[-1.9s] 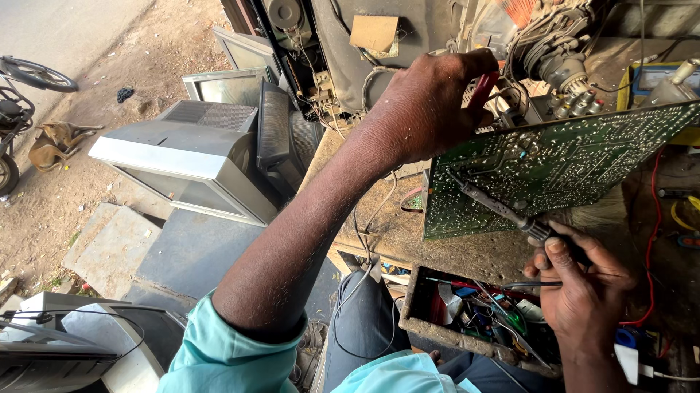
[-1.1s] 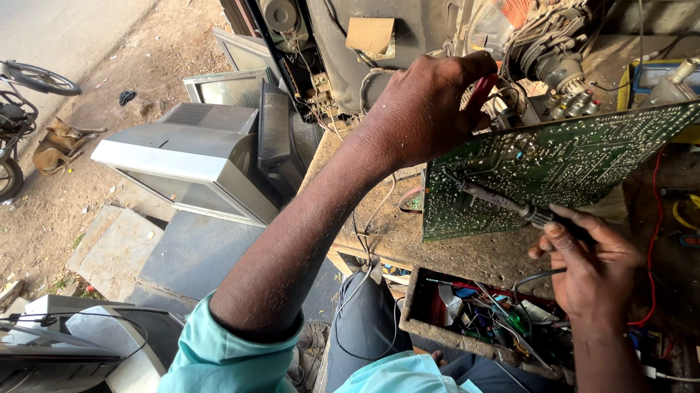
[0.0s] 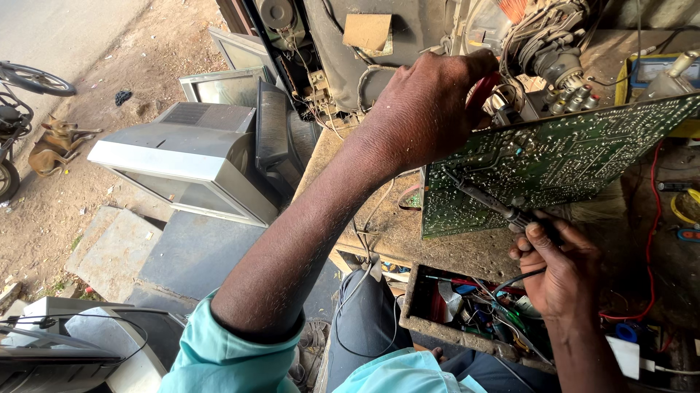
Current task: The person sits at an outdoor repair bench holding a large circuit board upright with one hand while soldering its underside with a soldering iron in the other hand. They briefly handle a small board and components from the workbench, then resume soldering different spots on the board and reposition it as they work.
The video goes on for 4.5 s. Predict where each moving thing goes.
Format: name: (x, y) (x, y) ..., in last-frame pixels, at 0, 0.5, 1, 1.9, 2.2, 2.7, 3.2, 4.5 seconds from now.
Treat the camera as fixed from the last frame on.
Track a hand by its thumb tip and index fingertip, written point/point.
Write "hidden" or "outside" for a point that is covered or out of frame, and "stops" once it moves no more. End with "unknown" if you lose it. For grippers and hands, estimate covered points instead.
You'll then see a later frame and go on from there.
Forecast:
large green circuit board: (547, 162) (508, 228) outside outside outside outside outside outside
soldering iron with black handle: (511, 214) (483, 264) outside outside outside (696, 291) (675, 278) (689, 315)
red-handled pliers: (481, 91) (438, 149) outside outside outside outside (697, 128) (671, 150)
left hand: (479, 118)/(485, 77) (443, 167)/(448, 121) outside outside outside outside (699, 167)/outside (673, 189)/(683, 134)
right hand: (530, 228)/(528, 214) (507, 273)/(508, 258) outside outside outside outside outside outside

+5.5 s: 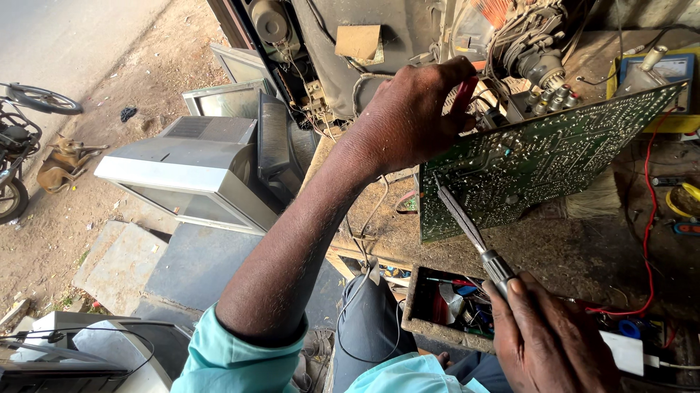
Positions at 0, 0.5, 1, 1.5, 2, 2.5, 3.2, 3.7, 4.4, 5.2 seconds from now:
large green circuit board: (536, 163) (524, 159) (476, 177) (466, 188) (502, 179) (522, 173) (520, 170) (518, 172) stops
soldering iron with black handle: (485, 253) (486, 242) (490, 238) (503, 234) (476, 249) (477, 252) (473, 253) (472, 249) (483, 255) (506, 248)
red-handled pliers: (465, 95) (470, 89) (465, 101) (463, 106) (461, 111) (459, 117) (453, 112) (449, 111) (445, 115) (447, 117)
left hand: (472, 124)/(472, 79) (470, 112)/(474, 74) (467, 119)/(468, 90) (474, 112)/(470, 100) (456, 130)/(459, 113) (467, 138)/(468, 106) (461, 136)/(454, 107) (458, 134)/(451, 104) (456, 138)/(449, 108) (456, 140)/(448, 110)
right hand: (491, 306)/(514, 277) (491, 297)/(509, 273) (498, 266)/(507, 261) (509, 274)/(514, 263) (483, 299)/(500, 274) (481, 299)/(505, 279) (476, 293)/(501, 277) (474, 295)/(490, 274) (482, 301)/(509, 262) (535, 273)/(538, 264)

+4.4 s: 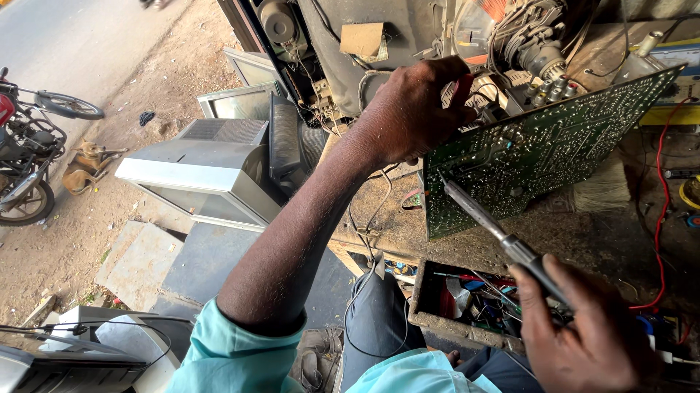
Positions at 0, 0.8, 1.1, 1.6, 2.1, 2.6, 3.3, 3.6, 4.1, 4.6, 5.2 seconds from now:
soldering iron with black handle: (506, 239) (528, 235) (525, 230) (518, 223) (515, 220) (500, 227) (502, 219) stops
red-handled pliers: (462, 92) (464, 94) (463, 93) (464, 95) (466, 96) (466, 97) (465, 95) (453, 94) (452, 94) (449, 92) (446, 92)
left hand: (473, 115)/(465, 85) (474, 118)/(465, 87) (475, 118)/(470, 78) (474, 120)/(470, 83) (476, 123)/(472, 81) (476, 125)/(472, 81) (475, 119)/(471, 79) (463, 119)/(452, 95) (463, 119)/(452, 88) (461, 115)/(448, 95) (461, 113)/(450, 94)
right hand: (506, 288)/(536, 245) (561, 260)/(564, 251) (557, 254)/(561, 243) (548, 242)/(548, 227) (536, 240)/(540, 222) (522, 244)/(518, 233) (524, 238)/(526, 226) (523, 236)/(526, 225) (524, 235)/(527, 223) (523, 235)/(528, 224) (524, 242)/(524, 229)

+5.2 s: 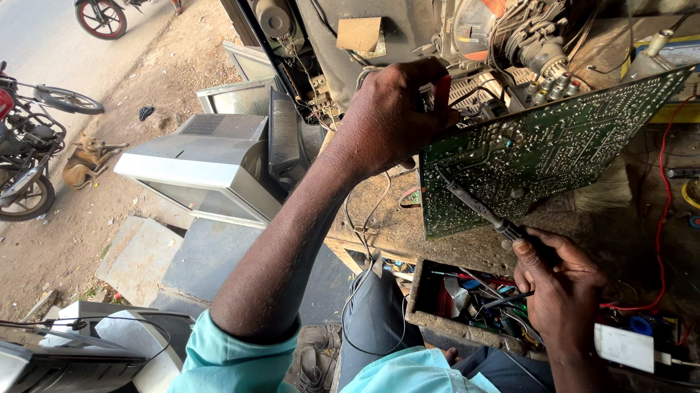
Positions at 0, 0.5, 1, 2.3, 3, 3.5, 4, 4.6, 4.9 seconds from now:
large green circuit board: (538, 153) (536, 152) (536, 151) (542, 152) (542, 151) (519, 161) (495, 166) (539, 156) (540, 152)
soldering iron with black handle: (499, 224) (514, 228) (508, 226) (532, 215) (530, 219) (534, 219) (542, 213) (526, 223) (520, 223)
red-handled pliers: (442, 94) (443, 94) (443, 94) (447, 91) (446, 87) (454, 82) (462, 82) (447, 86) (442, 87)
left hand: (456, 115)/(445, 96) (456, 117)/(443, 101) (456, 116)/(442, 97) (459, 116)/(444, 92) (463, 111)/(453, 78) (471, 104)/(463, 64) (471, 83)/(463, 69) (463, 109)/(442, 85) (458, 112)/(436, 98)
right hand: (521, 245)/(521, 233) (540, 250)/(539, 236) (534, 245)/(533, 234) (556, 234)/(562, 216) (559, 236)/(564, 221) (558, 236)/(566, 229) (564, 232)/(563, 223) (549, 242)/(551, 234) (546, 244)/(542, 235)

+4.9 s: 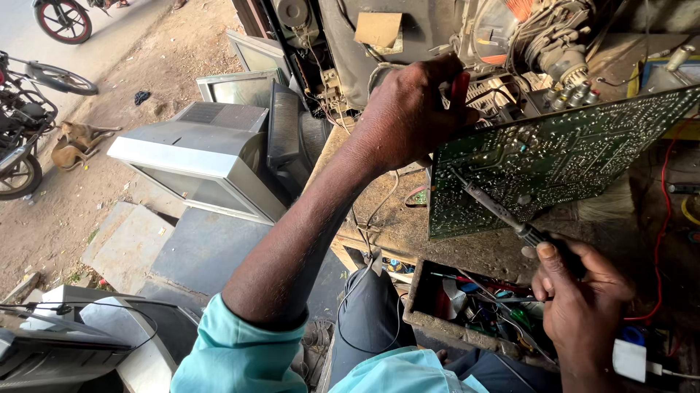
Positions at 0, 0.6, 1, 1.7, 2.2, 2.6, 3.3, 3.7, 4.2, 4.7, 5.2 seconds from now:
large green circuit board: (549, 159) (548, 158) (548, 158) (548, 156) (546, 158) (546, 157) (547, 158) (548, 157) (552, 154) (554, 157) (523, 165)
soldering iron with black handle: (521, 228) (533, 235) (525, 233) (518, 231) (517, 232) (515, 231) (513, 235) (506, 235) (506, 234) (508, 234) (515, 230)
red-handled pliers: (458, 91) (457, 90) (456, 90) (457, 90) (456, 91) (456, 90) (458, 91) (463, 93) (462, 94) (466, 92) (473, 88)
left hand: (473, 116)/(452, 102) (468, 119)/(445, 105) (473, 117)/(451, 93) (473, 118)/(449, 94) (472, 119)/(451, 93) (474, 118)/(450, 93) (473, 119)/(453, 90) (476, 121)/(458, 91) (474, 118)/(488, 64) (471, 116)/(476, 70) (481, 109)/(476, 76)
right hand: (545, 249)/(541, 241) (562, 257)/(554, 252) (553, 256)/(548, 245) (548, 253)/(543, 239) (545, 253)/(540, 239) (544, 253)/(540, 239) (533, 256)/(536, 243) (522, 257)/(528, 240) (522, 257)/(529, 240) (522, 257)/(528, 242) (531, 250)/(536, 242)

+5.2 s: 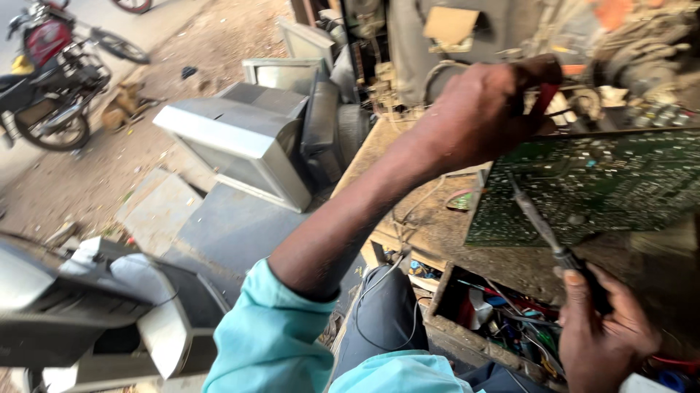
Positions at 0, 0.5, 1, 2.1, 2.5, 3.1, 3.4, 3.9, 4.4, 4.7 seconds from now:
large green circuit board: (585, 183) (581, 184) (580, 186) (585, 181) (581, 176) (639, 217) (602, 223) (580, 217) (568, 211) (570, 210)
soldering iron with black handle: (559, 250) (562, 250) (562, 252) (639, 301) outside outside outside outside outside outside
red-handled pliers: (544, 99) (545, 97) (544, 96) (530, 116) (556, 149) (655, 248) (573, 258) (463, 271) (471, 281) (485, 282)
left hand: (549, 122)/(549, 87) (555, 102)/(557, 73) (555, 118)/(550, 82) (545, 143)/(539, 95) (562, 172)/(567, 134) (628, 278)/(650, 237) outside (465, 281)/(465, 260) (474, 292)/(467, 268) (490, 301)/(475, 265)
right hand: (574, 273)/(580, 265) (575, 281)/(585, 269) (578, 275)/(586, 266) outside/(668, 330) outside outside outside outside (693, 258)/outside (687, 264)/outside

